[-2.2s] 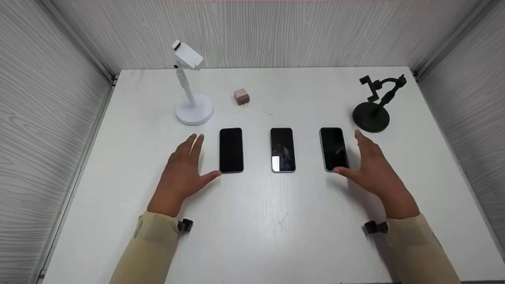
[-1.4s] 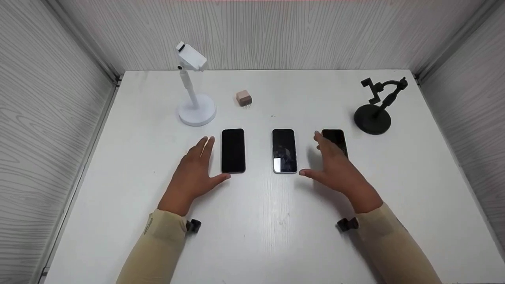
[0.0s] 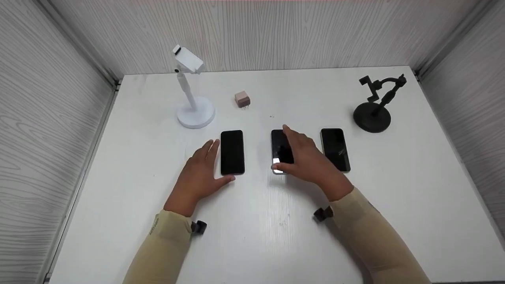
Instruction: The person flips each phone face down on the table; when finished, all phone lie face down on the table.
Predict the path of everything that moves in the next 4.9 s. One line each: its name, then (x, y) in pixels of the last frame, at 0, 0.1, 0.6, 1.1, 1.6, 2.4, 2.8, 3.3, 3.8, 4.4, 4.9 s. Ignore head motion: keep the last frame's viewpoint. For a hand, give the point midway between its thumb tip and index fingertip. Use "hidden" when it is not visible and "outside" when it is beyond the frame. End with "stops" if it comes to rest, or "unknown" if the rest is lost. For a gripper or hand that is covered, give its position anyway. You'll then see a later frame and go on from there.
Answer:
left hand: (223, 155) (223, 154) (225, 154) (225, 154) (226, 156) (225, 158) (225, 157) (225, 157) (225, 157) (225, 156) (222, 138)
right hand: (274, 143) (273, 143) (264, 146) (251, 151) (243, 151) (240, 153) (235, 154) (235, 153) (237, 151) stops

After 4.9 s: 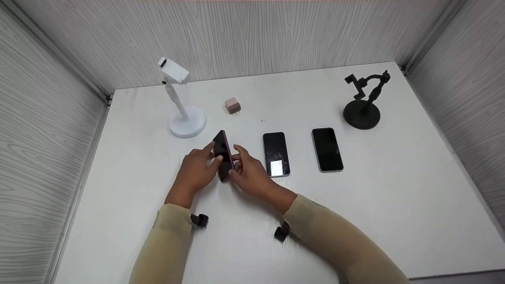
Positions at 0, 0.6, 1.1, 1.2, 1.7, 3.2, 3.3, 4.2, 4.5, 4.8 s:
pink smartphone: (223, 155) (222, 155) (221, 155) (221, 155) (219, 154) (211, 158) (212, 159) (211, 163) stops
left hand: (214, 145) (218, 130) (219, 132) (218, 133) (216, 134) (204, 145) (204, 145) (199, 150) stops
right hand: (229, 154) (228, 154) (225, 156) (224, 158) (218, 165) (213, 171) (213, 171) (218, 171) stops

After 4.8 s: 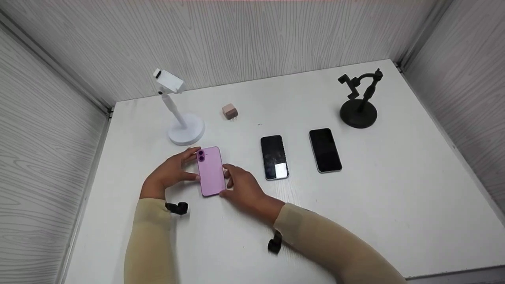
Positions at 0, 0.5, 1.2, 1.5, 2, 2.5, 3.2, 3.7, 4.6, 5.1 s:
right hand: (218, 176) (218, 175) (217, 176) (218, 176) (218, 175) (218, 177) (236, 157) (264, 135) (269, 139) (270, 138)

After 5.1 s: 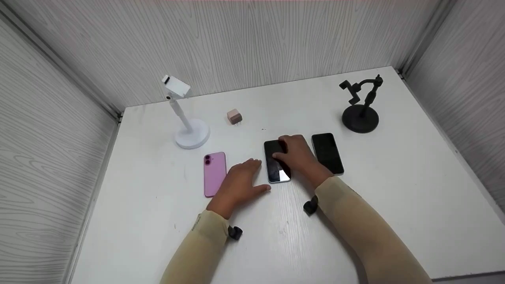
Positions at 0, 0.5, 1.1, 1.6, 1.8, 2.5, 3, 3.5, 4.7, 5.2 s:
right hand: (273, 142) (273, 142) (273, 142) (274, 138) (274, 137) (280, 145) (281, 157) (276, 160) (271, 159) (270, 163)

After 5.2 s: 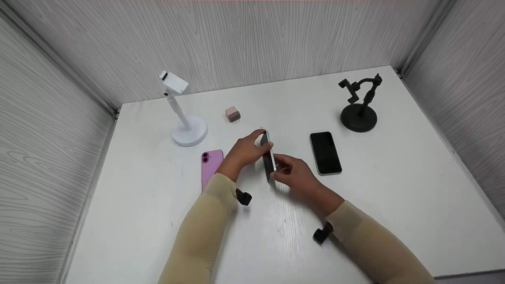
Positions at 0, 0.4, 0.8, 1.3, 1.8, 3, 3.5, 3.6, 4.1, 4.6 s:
left hand: (266, 132) (264, 134) (260, 136) (257, 141) (254, 149) (253, 155) (254, 155) stops
right hand: (268, 162) (265, 164) (265, 166) (265, 170) (267, 170) (270, 172) stops

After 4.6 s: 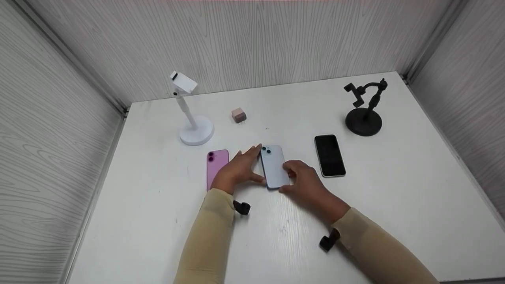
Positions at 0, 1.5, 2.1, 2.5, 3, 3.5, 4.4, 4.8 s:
right hand: (278, 173) (279, 172) (296, 160) (314, 154) (322, 155) (327, 159) (331, 160) (332, 160)

